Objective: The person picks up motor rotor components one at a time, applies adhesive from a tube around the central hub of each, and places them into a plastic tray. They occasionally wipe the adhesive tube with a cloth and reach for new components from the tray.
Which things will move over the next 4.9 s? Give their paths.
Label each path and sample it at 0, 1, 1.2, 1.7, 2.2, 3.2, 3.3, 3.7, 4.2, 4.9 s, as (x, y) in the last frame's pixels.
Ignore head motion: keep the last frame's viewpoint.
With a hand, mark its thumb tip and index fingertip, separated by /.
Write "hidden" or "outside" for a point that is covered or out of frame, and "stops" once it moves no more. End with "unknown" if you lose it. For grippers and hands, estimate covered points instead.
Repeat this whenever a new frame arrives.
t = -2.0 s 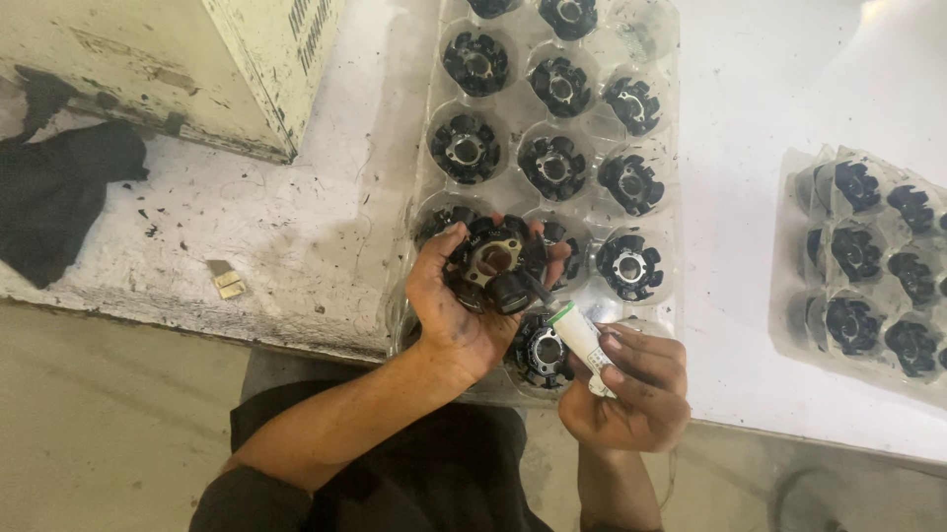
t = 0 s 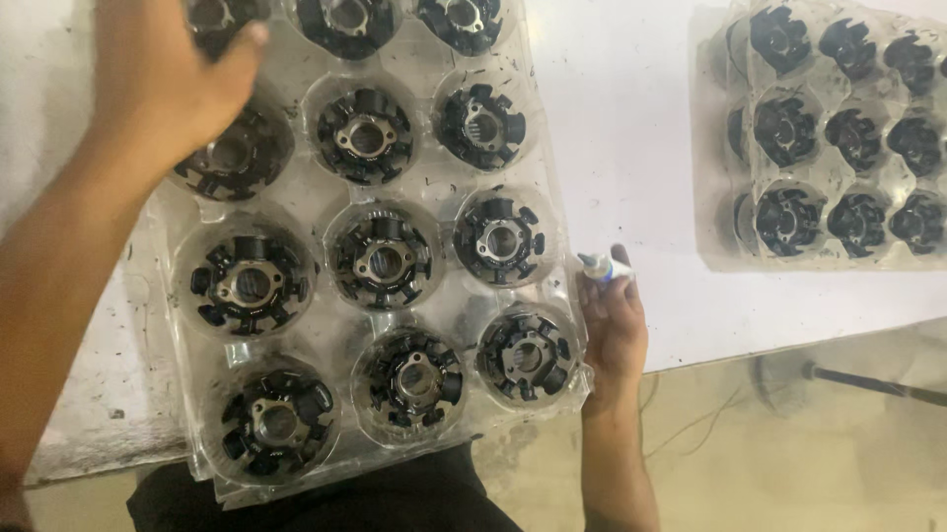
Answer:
adhesive tube: (604, 267) (566, 147) (533, 137) (536, 158) (532, 32) hidden hidden hidden hidden hidden
black rotor with metal hub: hidden (239, 4) outside outside outside hidden hidden hidden hidden hidden
clear plastic tray of rotors: (367, 199) (347, 170) (305, 154) (240, 100) outside stops
right hand: (625, 278)/(617, 255) (579, 165)/(553, 166) (548, 155)/(519, 154) (554, 162)/(523, 160) (562, 44)/(535, 42) unknown

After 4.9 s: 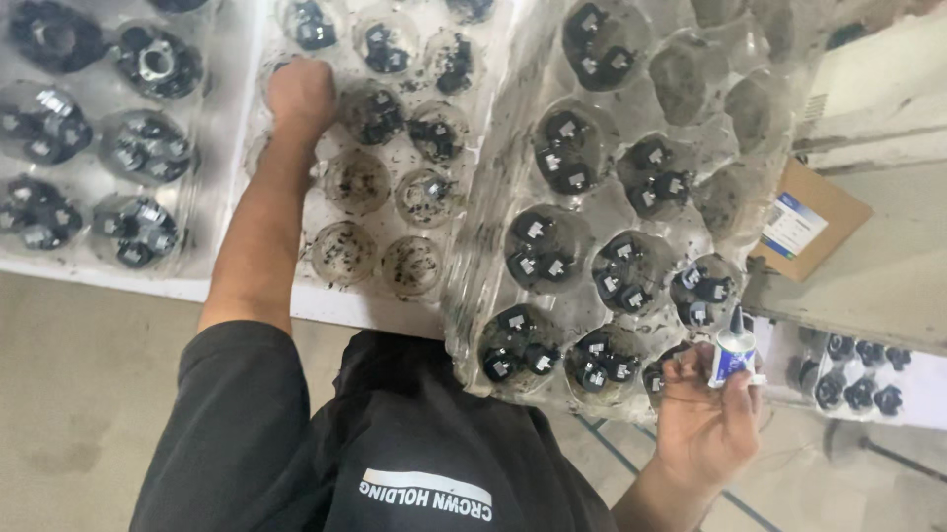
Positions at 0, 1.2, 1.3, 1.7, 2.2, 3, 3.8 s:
adhesive tube: (732, 352) (802, 427) (769, 423) (740, 396) (741, 386) (738, 384) (750, 380)
small black labeled component: hidden (669, 349) (682, 355) (690, 345) (679, 331) (668, 319) (690, 338)
left hand: (328, 76)/(324, 78) (631, 347)/(630, 284) (637, 349)/(650, 300) (644, 343)/(672, 292) (646, 341)/(675, 283) (644, 336)/(660, 276) (660, 348)/(679, 307)
right hand: (744, 379)/(735, 361) (802, 441)/(854, 432) (768, 436)/(819, 437) (730, 403)/(781, 417) (728, 390)/(782, 408) (728, 385)/(779, 406) (750, 389)/(794, 401)

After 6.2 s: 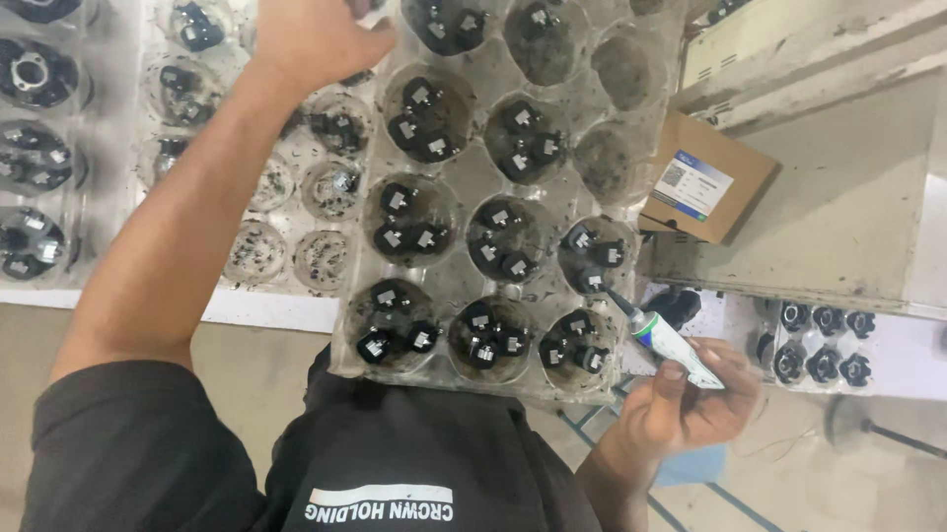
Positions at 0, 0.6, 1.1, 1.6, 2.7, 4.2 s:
adhesive tube: (669, 346) (575, 333) (548, 320) (493, 297) (441, 340) (449, 328)
small black labeled component: (342, 182) (339, 182) (338, 185) (343, 228) (397, 271) (425, 282)
right hand: (675, 358)/(710, 360) (577, 347)/(614, 343) (565, 336)/(582, 318) (510, 318)/(526, 289) (438, 347)/(475, 358) (445, 334)/(480, 348)

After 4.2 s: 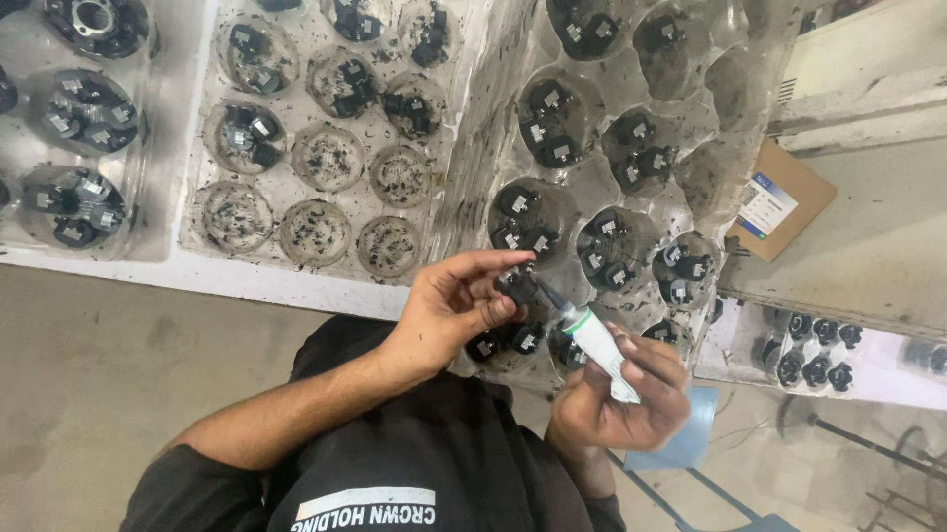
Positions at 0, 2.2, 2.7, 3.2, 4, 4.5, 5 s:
adhesive tube: (595, 341) (797, 409) (806, 395) (767, 370) (704, 354) (669, 319) (629, 354)
small black labeled component: (518, 284) hidden hidden (691, 85) stops
small black labeled component: hidden hidden hidden hidden (273, 153) (417, 207) (538, 282)
right hand: (593, 348)/(627, 364) (802, 419)/(827, 428) (812, 402)/(837, 408) (782, 386)/(808, 391) (715, 368)/(749, 372) (678, 344)/(704, 325) (627, 357)/(668, 375)

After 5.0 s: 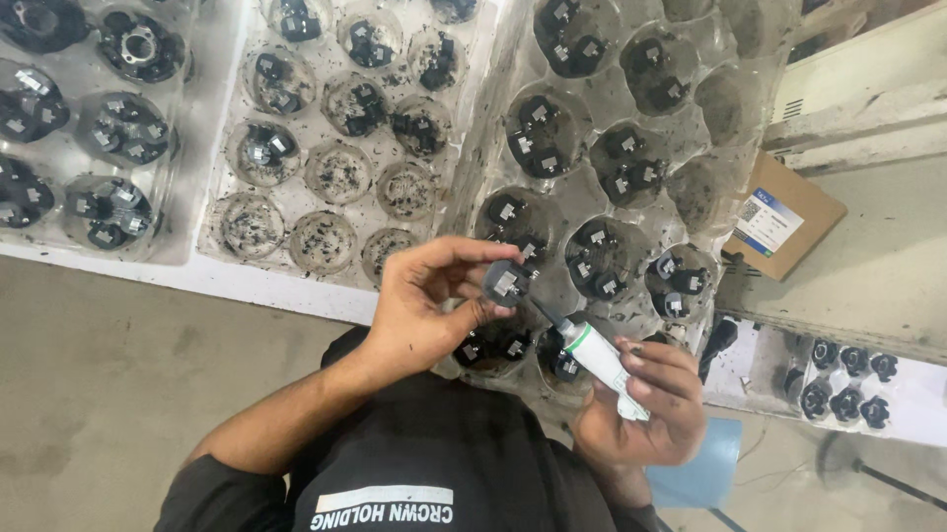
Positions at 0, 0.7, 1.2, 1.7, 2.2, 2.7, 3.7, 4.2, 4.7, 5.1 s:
adhesive tube: (599, 359) (593, 365) (594, 363) (601, 362) (601, 362) (600, 360) (775, 405) (783, 393) (726, 369) (659, 363)
small black labeled component: (506, 282) (524, 292) (519, 288) (540, 318) (531, 315) (523, 302) (608, 160) (648, 93) stops
left hand: (494, 298)/(510, 253) (511, 317)/(534, 266) (516, 316)/(529, 257) (527, 337)/(549, 298) (516, 332)/(543, 299) (511, 313)/(533, 280) unknown
right hand: (597, 362)/(638, 381) (596, 366)/(626, 386) (595, 368)/(627, 384) (604, 375)/(639, 389) (599, 368)/(637, 388) (611, 371)/(641, 384) (780, 412)/(816, 428) (782, 400)/(820, 411) (728, 374)/(763, 381) (664, 369)/(703, 374)

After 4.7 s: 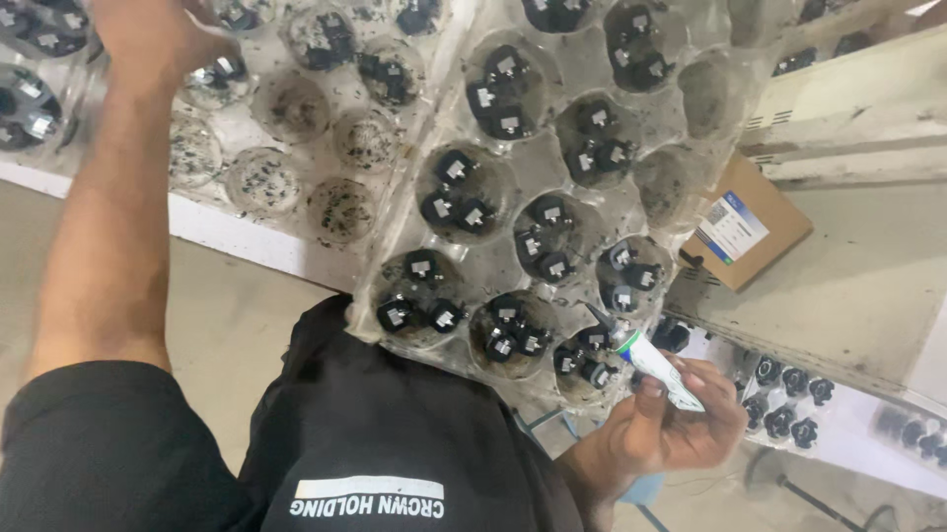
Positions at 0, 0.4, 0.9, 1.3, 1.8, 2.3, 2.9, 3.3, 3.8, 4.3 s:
adhesive tube: (656, 366) (585, 351) (523, 349) (538, 351) (492, 373) (488, 369) (489, 362) (503, 349) (498, 354) (512, 350)
small black labeled component: (204, 74) (201, 65) (306, 155) (411, 271) (413, 286) (419, 286) (422, 277) (431, 291) (433, 299) (429, 286)
left hand: (233, 61)/(198, 28) (230, 77)/(196, 49) (316, 174)/(320, 132) (405, 287)/(427, 241) (394, 301)/(431, 255) (402, 307)/(438, 259) (428, 308)/(448, 252) (428, 312)/(453, 264) (423, 313)/(455, 279) (417, 291)/(460, 279)
right hand: (655, 372)/(690, 384) (588, 358)/(627, 368) (541, 365)/(561, 334) (533, 370)/(575, 373) (492, 372)/(528, 398) (491, 375)/(519, 395) (493, 367)/(519, 386) (502, 354)/(536, 377) (499, 356)/(530, 379) (522, 359)/(555, 379)

